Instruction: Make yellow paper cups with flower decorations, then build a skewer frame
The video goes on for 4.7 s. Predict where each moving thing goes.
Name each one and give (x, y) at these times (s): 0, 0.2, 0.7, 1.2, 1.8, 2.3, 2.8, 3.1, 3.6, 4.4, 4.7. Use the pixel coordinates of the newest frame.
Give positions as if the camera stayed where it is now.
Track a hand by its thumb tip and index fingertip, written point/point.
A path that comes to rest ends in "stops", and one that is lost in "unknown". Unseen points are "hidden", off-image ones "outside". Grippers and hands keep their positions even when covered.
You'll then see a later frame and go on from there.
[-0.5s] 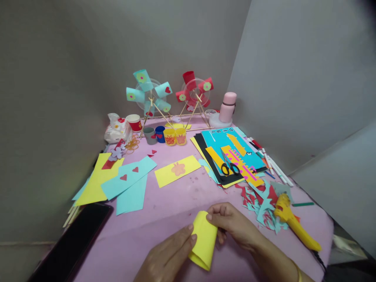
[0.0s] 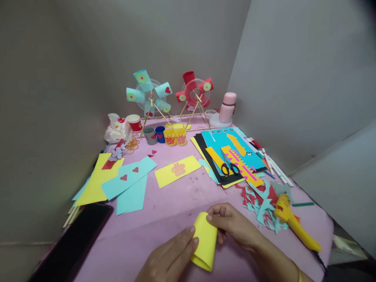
yellow paper cup with green flower: (204, 241) (205, 241) (207, 238) (197, 214) (194, 212) (195, 212) (201, 211) (203, 212) (192, 191) (195, 189) (198, 191)
left hand: (181, 265)/(197, 246) (185, 267)/(202, 247) (188, 265)/(206, 249) (187, 228)/(190, 224) (193, 227)/(192, 231) (194, 226)/(195, 231) (179, 230)/(181, 215) (200, 228)/(192, 203) (177, 206)/(169, 194) (190, 199)/(195, 201) (196, 210)/(186, 187)
right hand: (204, 215)/(206, 224) (204, 215)/(206, 225) (203, 217)/(207, 225) (208, 209)/(208, 217) (203, 216)/(201, 224) (204, 214)/(204, 224) (203, 212)/(205, 214) (197, 217)/(199, 218) (193, 201)/(191, 200) (207, 185)/(206, 182) (206, 188)/(202, 187)

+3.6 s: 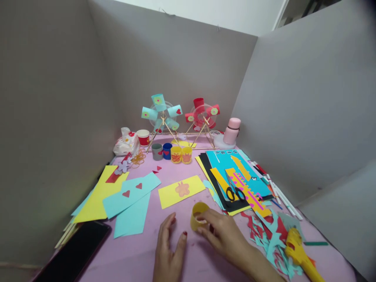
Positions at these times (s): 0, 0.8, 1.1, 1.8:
left hand: (182, 232)/(174, 216) (197, 225)/(202, 228) (204, 239)/(195, 211) (201, 223)/(198, 221)
right hand: (201, 227)/(198, 226) (217, 211)/(214, 206) (215, 214)/(209, 211) (209, 218)/(204, 228)

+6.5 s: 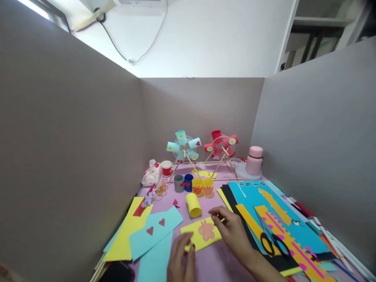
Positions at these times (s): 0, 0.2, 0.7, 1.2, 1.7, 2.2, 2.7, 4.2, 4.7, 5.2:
yellow paper cup with green flower: (193, 205) (196, 204) (185, 194) (188, 190) stops
yellow paper strip with pink flower: (205, 232) (205, 232) (205, 232) (205, 232) (205, 232) (205, 232) (206, 229) (237, 249) (226, 255) (233, 245)
yellow paper strip with green flower: hidden hidden hidden hidden hidden hidden hidden (233, 257) (219, 249) (222, 280)
left hand: (191, 244)/(193, 234) (190, 213)/(196, 198) (182, 187)/(179, 185) (186, 182)/(184, 180) (179, 187)/(176, 185) (172, 197)/(170, 195) (199, 237)/(196, 225) (234, 275)/outside (219, 273)/(220, 268) (211, 265)/(212, 256)
right hand: (213, 214)/(208, 214) (212, 217)/(208, 217) (333, 199)/(344, 205) (327, 197)/(337, 199) (332, 199)/(343, 201) (330, 199)/(341, 201) (290, 197)/(290, 196) (243, 264)/(237, 276) (233, 273)/(228, 274) (242, 264)/(234, 271)

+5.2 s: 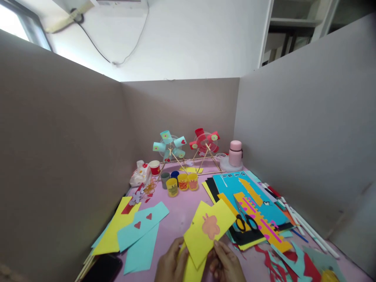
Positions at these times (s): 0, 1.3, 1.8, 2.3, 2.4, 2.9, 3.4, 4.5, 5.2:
yellow paper strip with pink flower: (210, 230) (210, 232) (199, 230) (204, 254) (204, 254) (207, 264) outside (203, 264) (205, 261)
yellow paper strip with green flower: (193, 255) (167, 234) stops
left hand: (185, 245)/(189, 239) (186, 238)/(185, 232) (177, 235)/(179, 229) (181, 242)/(191, 236) (181, 246)/(191, 239) (183, 261)/(186, 251) (201, 271)/outside (193, 252)/(192, 268) (196, 258)/(199, 265)
right hand: (213, 242)/(210, 250) (211, 242)/(213, 248) (228, 229)/(228, 230) unknown

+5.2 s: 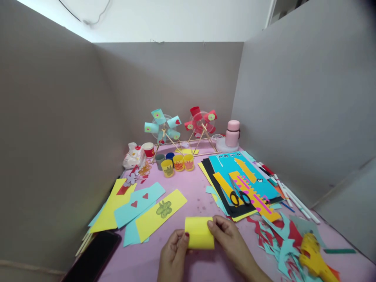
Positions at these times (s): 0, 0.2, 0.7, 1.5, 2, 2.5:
yellow paper strip with pink flower: (199, 233) (199, 233) (198, 225) (195, 223) (191, 223) (190, 229)
left hand: (190, 233)/(193, 238) (192, 233)/(194, 242) (191, 227)/(192, 240) (189, 231)/(192, 237) (184, 228)/(188, 232) (181, 226)/(182, 232)
right hand: (207, 221)/(213, 234) (207, 223)/(213, 236) (206, 222)/(210, 236) (203, 224)/(203, 234) (207, 220)/(204, 230) (202, 237)/(200, 233)

